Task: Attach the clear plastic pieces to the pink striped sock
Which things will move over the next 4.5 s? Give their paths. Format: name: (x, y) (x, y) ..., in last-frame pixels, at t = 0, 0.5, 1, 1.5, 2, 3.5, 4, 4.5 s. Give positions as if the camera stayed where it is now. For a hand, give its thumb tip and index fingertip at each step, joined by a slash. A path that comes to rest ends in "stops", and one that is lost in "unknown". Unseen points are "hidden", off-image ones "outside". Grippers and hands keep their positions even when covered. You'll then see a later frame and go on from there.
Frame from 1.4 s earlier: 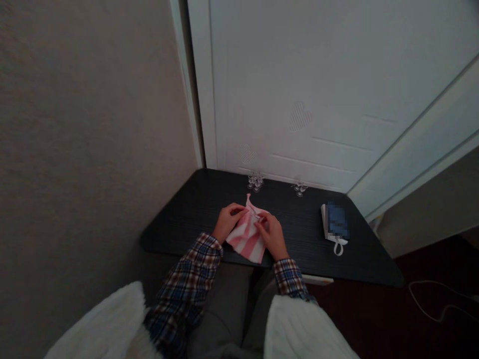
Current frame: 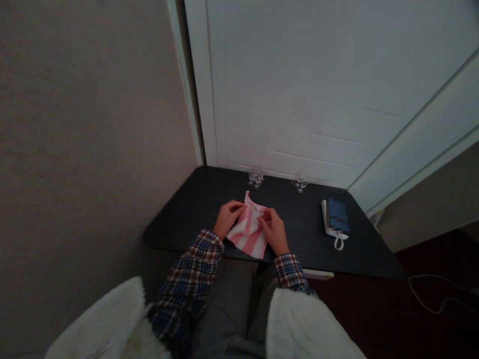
left hand: (246, 206)/(246, 205) (247, 208)/(247, 207) (247, 208)/(247, 207) (248, 209)/(247, 206) (248, 209)/(247, 207) (248, 209)/(247, 201) (257, 221)/(256, 216) (253, 214)/(252, 210)

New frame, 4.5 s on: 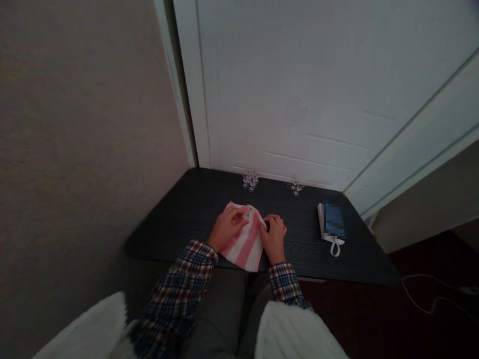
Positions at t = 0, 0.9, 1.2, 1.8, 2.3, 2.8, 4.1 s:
pink striped sock: (244, 239) (244, 241) (244, 241) (244, 239) (245, 235) (247, 228) (252, 232)
right hand: (261, 221)/(264, 217) (254, 225)/(254, 216) (252, 226)/(253, 218) (250, 228)/(251, 219) (253, 225)/(255, 218) (265, 219)/(267, 215) (258, 222)/(259, 217)

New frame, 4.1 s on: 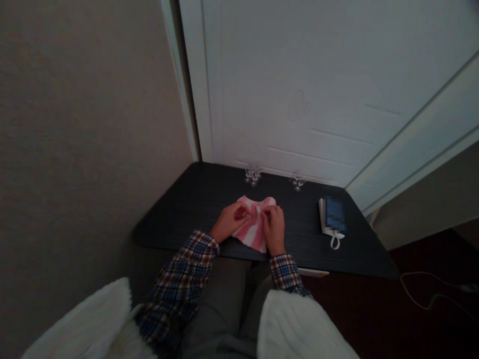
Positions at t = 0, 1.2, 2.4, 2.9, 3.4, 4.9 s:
left hand: (251, 214)/(250, 210) (251, 213)/(251, 211) (254, 225)/(252, 220) (252, 219)/(249, 216) (252, 219)/(252, 213) (250, 215)/(249, 211)

